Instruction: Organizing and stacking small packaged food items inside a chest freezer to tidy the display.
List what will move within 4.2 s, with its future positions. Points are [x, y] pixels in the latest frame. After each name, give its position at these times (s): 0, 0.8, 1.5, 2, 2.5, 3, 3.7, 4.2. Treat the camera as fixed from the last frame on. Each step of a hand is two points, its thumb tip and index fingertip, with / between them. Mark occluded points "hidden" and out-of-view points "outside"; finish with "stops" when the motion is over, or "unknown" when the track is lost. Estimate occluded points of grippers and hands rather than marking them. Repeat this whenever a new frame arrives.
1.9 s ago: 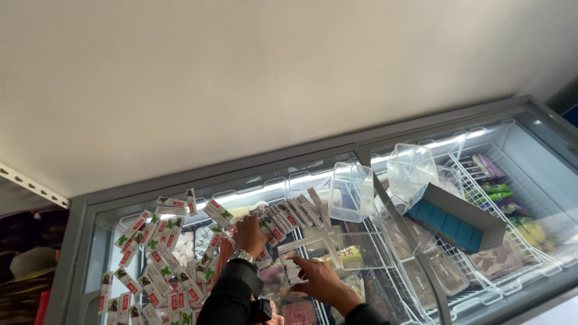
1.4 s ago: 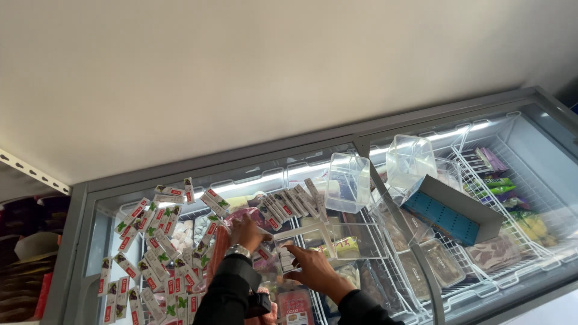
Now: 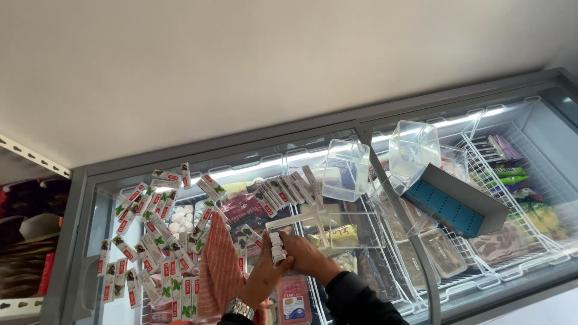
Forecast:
small white and red candy pack: [265, 204] [270, 200] [277, 213] [261, 208] [273, 228] hidden hidden hidden
small white candy pack with mint leaf: [272, 198] [272, 198] [283, 205] [280, 206] [280, 206] [280, 206] [257, 206] [271, 231]
left hand: [291, 257]/[265, 230] [284, 205]/[266, 178] [276, 213]/[262, 192] [262, 213]/[259, 206] [271, 231]/[273, 224] [264, 212]/[265, 207] [251, 207]/[251, 196] [266, 234]/[275, 225]

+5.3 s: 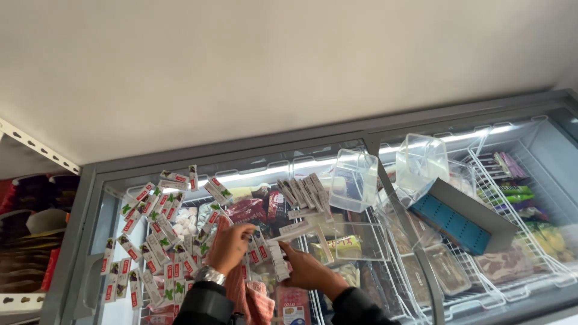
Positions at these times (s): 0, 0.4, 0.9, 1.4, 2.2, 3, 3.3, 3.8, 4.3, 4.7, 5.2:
small white and red candy pack: [293, 228] [294, 221] [272, 225] [239, 229] hidden hidden hidden hidden [242, 227] stops
small white and red candy pack: [302, 213] [302, 213] [302, 213] [302, 213] [281, 214] hidden hidden hidden hidden hidden hidden
small white and red candy pack: hidden hidden [282, 190] [282, 190] [282, 190] [281, 191] [273, 189] [274, 206] [283, 247] hidden hidden
left hand: [246, 236]/[253, 227] [289, 230]/[285, 220] [258, 233]/[261, 227] [227, 227]/[222, 221] [271, 215]/[271, 211] [273, 203]/[280, 183] [271, 209]/[269, 200] [264, 213]/[264, 201] [279, 244]/[284, 236] [271, 257]/[264, 244] [262, 254]/[260, 242]
right hand: [282, 286]/[279, 240] [289, 285]/[287, 242] [289, 288]/[287, 243] [288, 289]/[286, 243] [286, 289]/[282, 243] [283, 278]/[279, 249] [285, 283]/[281, 245] [289, 285]/[283, 240] [291, 290]/[288, 240] [288, 288]/[282, 240] [290, 299]/[283, 241]

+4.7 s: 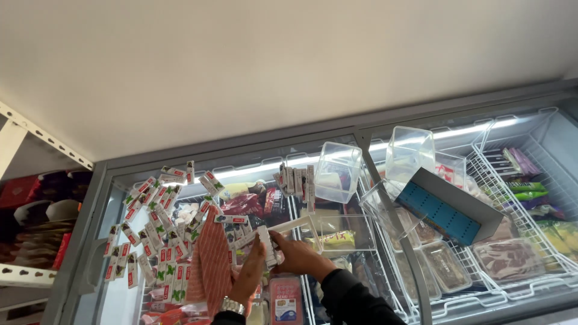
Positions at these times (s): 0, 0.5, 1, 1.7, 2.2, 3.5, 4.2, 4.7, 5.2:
small white and red candy pack: [233, 219] [233, 219] [233, 219] [233, 219] [233, 219] [233, 219] [233, 219] [221, 222] [199, 252]
bunch of small white candy packs: hidden hidden hidden hidden hidden [226, 239] [233, 232] [239, 234] [232, 240]
left hand: [258, 244]/[256, 233] [250, 242]/[253, 232] [256, 250]/[259, 239] [243, 236]/[236, 227] [245, 244]/[234, 230] [215, 233]/[214, 225] [222, 218]/[229, 212] [223, 230]/[220, 223] [198, 242]/[201, 237]
right hand: [273, 274]/[270, 229] [273, 283]/[269, 229] [273, 271]/[274, 228] [278, 261]/[289, 259] [233, 271]/[229, 264] [227, 243]/[231, 238] [225, 239]/[235, 230] [241, 242]/[252, 226] [223, 255]/[233, 240]

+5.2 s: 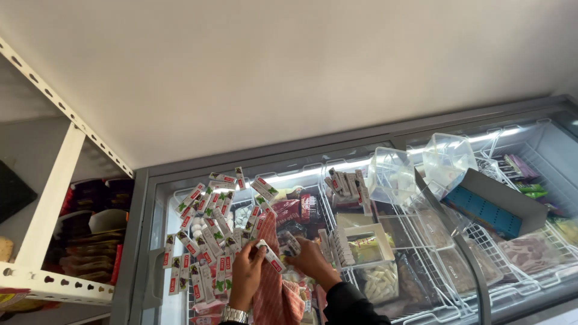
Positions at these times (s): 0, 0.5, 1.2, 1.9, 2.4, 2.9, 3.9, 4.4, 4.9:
clear display tray with white rim: [363, 246] [363, 246] [363, 246] [363, 246] [363, 246] [361, 247] [358, 249] [352, 246] [347, 243]
small white and red candy pack: [270, 256] [312, 276] hidden hidden hidden hidden hidden hidden hidden
bunch of small white candy packs: [291, 245] [315, 245] [354, 241] [377, 250] [390, 240] [369, 239] [345, 252] [340, 253] [339, 251]
left hand: [264, 247]/[262, 242] [307, 258]/[304, 243] [354, 242]/[345, 215] [377, 236]/[368, 233] [385, 225]/[376, 223] [380, 232]/[369, 223] [341, 254]/[323, 237] [341, 285]/[325, 250] [317, 268]/[313, 249]
right hand: [285, 259]/[291, 245] [311, 242]/[304, 249] [354, 243]/[345, 250] [385, 273]/[362, 215] [385, 214]/[371, 225] [359, 248]/[357, 229] [346, 273]/[344, 249] [350, 266]/[342, 240] [342, 266]/[343, 243]

